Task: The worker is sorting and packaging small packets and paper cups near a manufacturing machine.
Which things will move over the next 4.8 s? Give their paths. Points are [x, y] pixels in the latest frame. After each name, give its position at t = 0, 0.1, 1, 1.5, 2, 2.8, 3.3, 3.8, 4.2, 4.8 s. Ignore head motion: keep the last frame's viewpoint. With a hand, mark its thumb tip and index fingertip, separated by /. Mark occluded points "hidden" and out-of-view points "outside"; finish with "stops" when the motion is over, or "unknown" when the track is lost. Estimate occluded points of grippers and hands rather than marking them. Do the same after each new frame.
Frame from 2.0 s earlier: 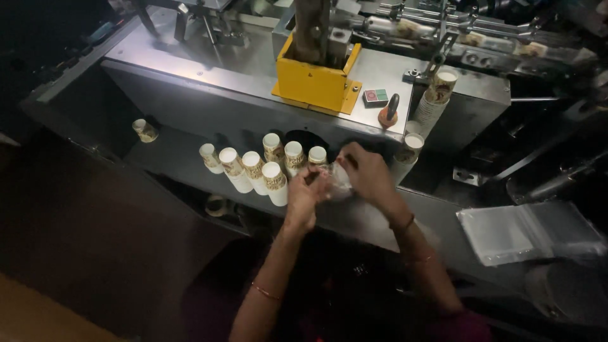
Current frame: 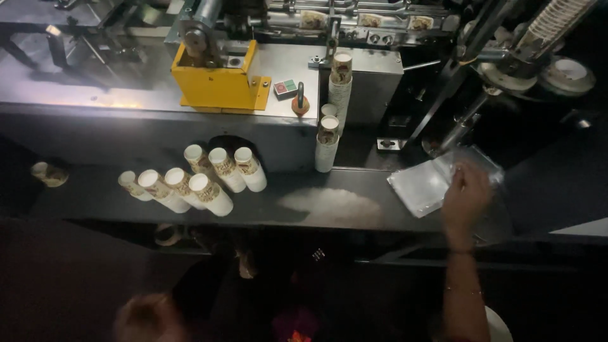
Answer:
stack of paper cups: [211, 195] [211, 195] [211, 195] [211, 195] [211, 195] [285, 306] hidden hidden hidden hidden
clear plastic bag: [461, 171] [456, 181] [297, 282] [267, 286] [189, 218] [292, 290] hidden hidden hidden hidden
clear plastic bag: hidden hidden hidden hidden hidden hidden hidden [458, 179] [305, 248] [289, 276]
right hand: [450, 172]/[448, 169] [431, 180]/[429, 176] [308, 273]/[296, 257] [269, 265]/[269, 264] [220, 193]/[220, 189] [283, 286]/[282, 262] [365, 211]/[366, 199] [440, 181]/[441, 178] [323, 259]/[320, 251] [304, 270]/[291, 253]

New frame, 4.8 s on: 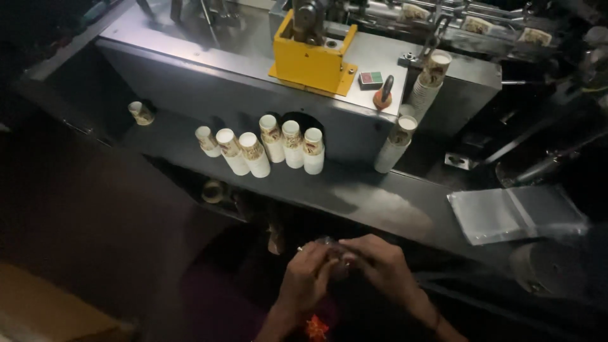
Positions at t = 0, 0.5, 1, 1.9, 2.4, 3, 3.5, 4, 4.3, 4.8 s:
stack of paper cups: [313, 151] [313, 151] [316, 167] [332, 266] [175, 243] hidden hidden hidden hidden hidden
clear plastic bag: [335, 256] [319, 286] [314, 173] [333, 263] [178, 243] hidden hidden hidden hidden hidden
clear plastic bag: hidden hidden hidden hidden hidden [548, 224] [408, 241] [332, 253] [320, 275] [276, 286]
left hand: [331, 257]/[333, 240] [314, 277]/[312, 280] [302, 150]/[301, 150] [332, 259]/[334, 251] [267, 309]/[262, 298] [265, 245]/[265, 231] [350, 256]/[346, 251] [336, 277]/[340, 265] [321, 269]/[321, 261] [250, 260]/[269, 264]
right hand: [350, 256]/[343, 236] [327, 265]/[332, 273] [321, 140]/[319, 139] [337, 272]/[339, 245] [428, 225]/[427, 221] [513, 212]/[517, 210] [425, 237]/[427, 229] [342, 263]/[351, 223] [332, 269]/[330, 260] [290, 275]/[298, 274]

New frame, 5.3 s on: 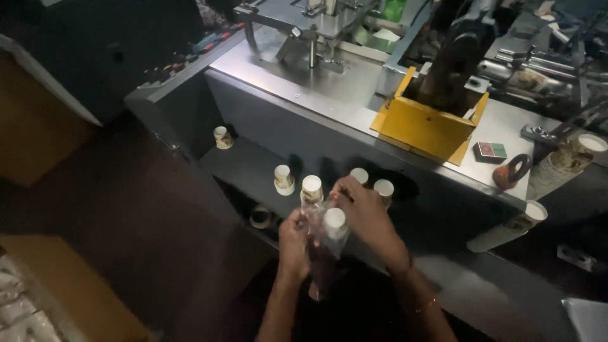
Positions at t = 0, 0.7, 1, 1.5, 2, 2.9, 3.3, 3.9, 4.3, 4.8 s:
stack of paper cups: [333, 231] [354, 317] outside hidden hidden hidden hidden hidden hidden hidden
stack of paper cups: [382, 194] [382, 194] [382, 194] [382, 194] [382, 194] [382, 194] [382, 194] [374, 225] [369, 335] outside
clear plastic bag: [325, 231] [359, 318] outside hidden hidden hidden hidden hidden hidden hidden
clear plastic bag: hidden hidden hidden hidden outside outside outside [375, 211] [374, 330] outside
left hand: [314, 214]/[320, 214] [369, 315]/[366, 304] outside/[398, 324] unknown
right hand: [334, 193]/[337, 189] outside/[371, 338] outside/[393, 315] [568, 338]/[572, 334] outside outside outside [383, 216]/[385, 201] [374, 329]/[371, 303] outside/[404, 330]

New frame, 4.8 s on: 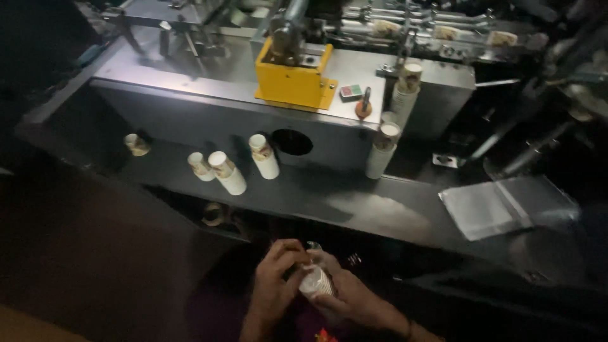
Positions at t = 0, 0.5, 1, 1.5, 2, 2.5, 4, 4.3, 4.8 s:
stack of paper cups: [264, 156] [264, 156] [264, 156] [264, 156] [264, 156] [264, 156] [321, 266] [298, 298] [323, 276]
clear plastic bag: hidden hidden [534, 201] [348, 293] [318, 279] [303, 286] [322, 263] [300, 294] [324, 273]
right hand: [317, 286]/[316, 251] [447, 213]/[449, 211] [514, 203]/[513, 201] [351, 271]/[348, 262] [323, 277]/[318, 262] [312, 278]/[322, 277] [319, 231]/[325, 225] [305, 289]/[309, 282] [310, 274]/[312, 257]

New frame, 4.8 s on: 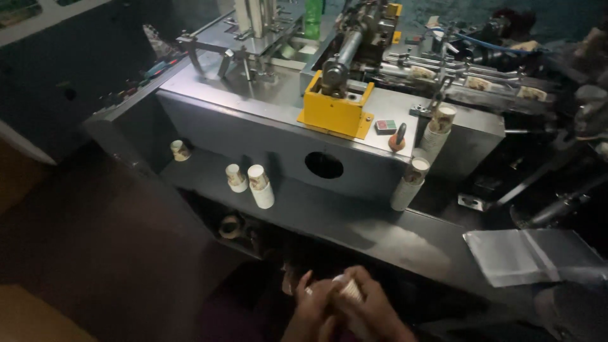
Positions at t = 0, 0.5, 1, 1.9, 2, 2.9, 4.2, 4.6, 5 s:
short stack of paper cups: [236, 178] [236, 178] [236, 178] [236, 178] [236, 178] [236, 178] [306, 231] [313, 197] [310, 201]
tall stack of paper cups: [409, 184] [421, 185] [336, 253] [290, 187] stops
left hand: [334, 305]/[330, 286] [233, 341]/[229, 326] [321, 285]/[311, 252] [278, 271]/[267, 262] [280, 272]/[268, 262] [282, 230]/[268, 219] [303, 241]/[288, 220] [279, 211]/[254, 177] [290, 206]/[264, 183]
right hand: [338, 292]/[340, 277] [402, 205]/[423, 188] [318, 289]/[327, 251] [278, 199]/[291, 171] [276, 194]/[288, 162] [276, 179]/[285, 148] [297, 236]/[304, 214] [306, 203]/[317, 187] [407, 192]/[427, 179]

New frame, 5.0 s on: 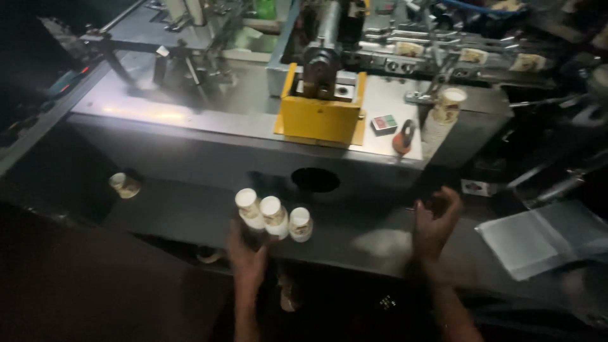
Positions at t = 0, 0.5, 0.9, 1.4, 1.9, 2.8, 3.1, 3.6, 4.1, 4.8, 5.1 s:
stack of paper cups: hidden [420, 181] [401, 241] [318, 288] [294, 215] stops
tall stack of paper cups: [441, 121] [441, 121] [441, 121] [441, 121] [441, 121] [441, 121] [441, 121] [432, 133] [401, 236] [325, 236] [297, 223]
short stack of paper cups: hidden hidden hidden hidden [273, 303] [295, 267] [323, 236] [313, 228] stops
left hand: [276, 242]/[240, 219] [317, 278]/[292, 260] [354, 299]/[337, 271] [317, 312]/[301, 288] [275, 306]/[262, 293] [297, 287]/[277, 261] [319, 285]/[295, 249] [329, 286]/[314, 259] [384, 305]/[352, 263] [304, 307]/[304, 301] [295, 309]/[299, 302]
right hand: [409, 204]/[430, 188] [405, 188]/[429, 171] [386, 264]/[407, 237] [319, 310]/[321, 271] [277, 236]/[297, 210] [302, 281]/[311, 249] [318, 254]/[325, 233] [412, 178]/[435, 162] [377, 271]/[388, 255] [311, 260]/[319, 228] [296, 239]/[311, 209]

